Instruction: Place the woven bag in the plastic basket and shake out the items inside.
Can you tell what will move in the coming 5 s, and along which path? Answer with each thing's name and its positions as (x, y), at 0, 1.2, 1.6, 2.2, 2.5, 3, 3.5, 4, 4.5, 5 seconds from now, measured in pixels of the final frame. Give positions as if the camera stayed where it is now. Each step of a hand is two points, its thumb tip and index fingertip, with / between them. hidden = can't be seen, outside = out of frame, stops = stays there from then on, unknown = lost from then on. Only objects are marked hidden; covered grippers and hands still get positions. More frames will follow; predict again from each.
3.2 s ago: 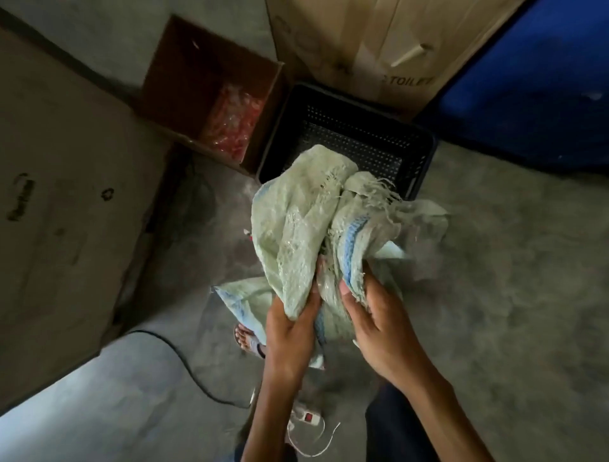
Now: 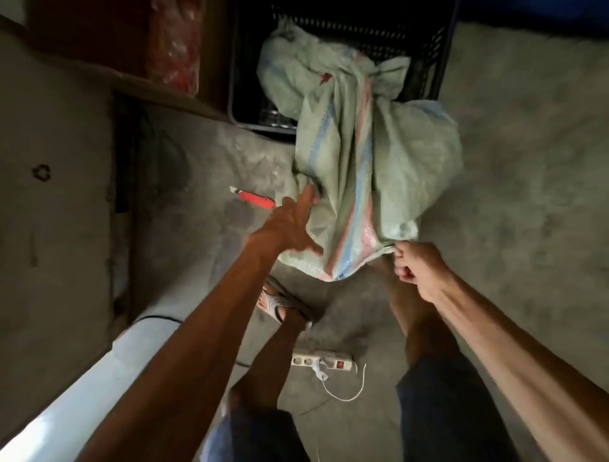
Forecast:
green striped woven bag: (352, 152) (400, 116) (394, 146) (344, 161) (338, 149) (409, 155) outside hidden hidden hidden
left hand: (318, 263)/(308, 207) (372, 190)/(352, 192) (372, 181)/(364, 184) (305, 183)/(283, 185) (288, 211)/(268, 206) (280, 234)/(257, 252) unknown
right hand: (397, 248)/(400, 251) (431, 219)/(430, 211) (354, 244)/(366, 237) (339, 239)/(334, 234) (357, 242)/(353, 231) (514, 249)/(511, 265) unknown

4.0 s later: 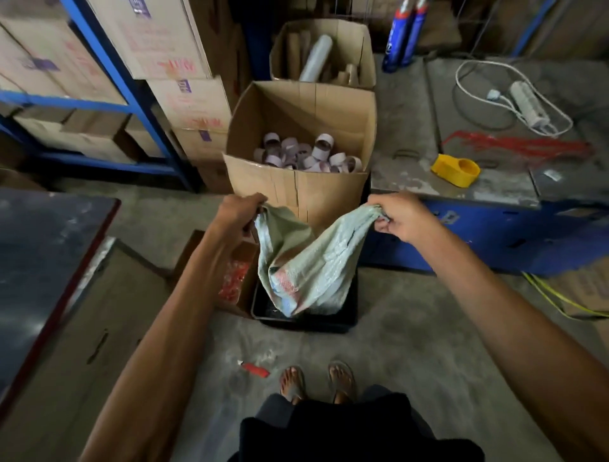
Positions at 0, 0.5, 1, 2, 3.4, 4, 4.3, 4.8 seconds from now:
green striped woven bag: (309, 262) (310, 228) (306, 156) (320, 159) (341, 135) (343, 153) (364, 99) (291, 62)
left hand: (265, 197)/(256, 210) (273, 131)/(265, 145) outside/(270, 13) (278, 2)/outside (363, 87)/(358, 57) (379, 54)/(367, 13) (337, 181)/(326, 104) (295, 73)/(279, 59)
right hand: (366, 208)/(376, 204) (376, 142)/(383, 142) outside outside (363, 23)/outside (348, 128)/(360, 92) (368, 66)/(380, 53) (371, 159)/(372, 101)

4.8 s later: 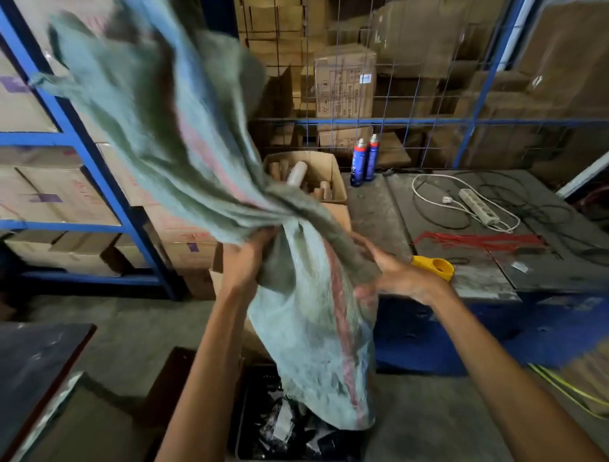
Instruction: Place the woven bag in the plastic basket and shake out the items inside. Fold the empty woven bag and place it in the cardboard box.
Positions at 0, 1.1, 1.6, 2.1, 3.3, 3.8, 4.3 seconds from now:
green striped woven bag: (271, 214) (345, 306) (355, 308) (362, 310) hidden (285, 394) (189, 456)
left hand: (276, 223)/(262, 211) (296, 292)/(280, 253) unknown
right hand: (350, 295)/(344, 234) (279, 198)/(285, 186) (344, 307)/(350, 219) (354, 281)/(369, 240) unknown

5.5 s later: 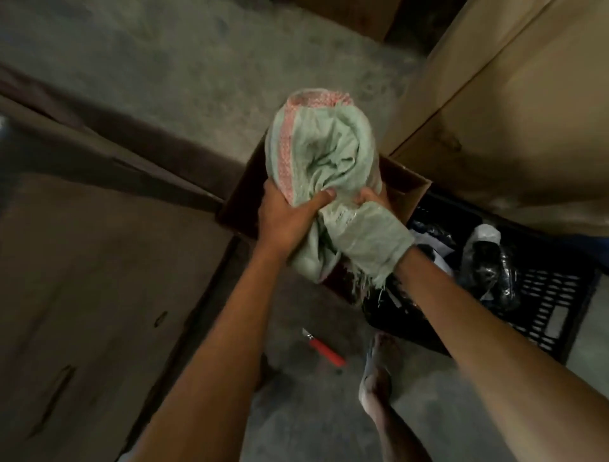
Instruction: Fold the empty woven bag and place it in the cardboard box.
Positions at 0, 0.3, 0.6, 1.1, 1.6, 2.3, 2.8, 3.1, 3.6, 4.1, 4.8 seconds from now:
green striped woven bag: (328, 181) (315, 201) (311, 202) (323, 205) stops
red utility knife: (324, 350) (324, 350) (324, 350) (324, 350) (324, 350) (315, 351) (307, 350) (310, 404) outside hidden outside
left hand: (332, 191)/(286, 176) (320, 215)/(289, 203) (300, 217)/(280, 203) outside outside/(268, 459) (292, 408)/(267, 404) (290, 408)/(268, 405) (282, 461)/(255, 451) outside unknown

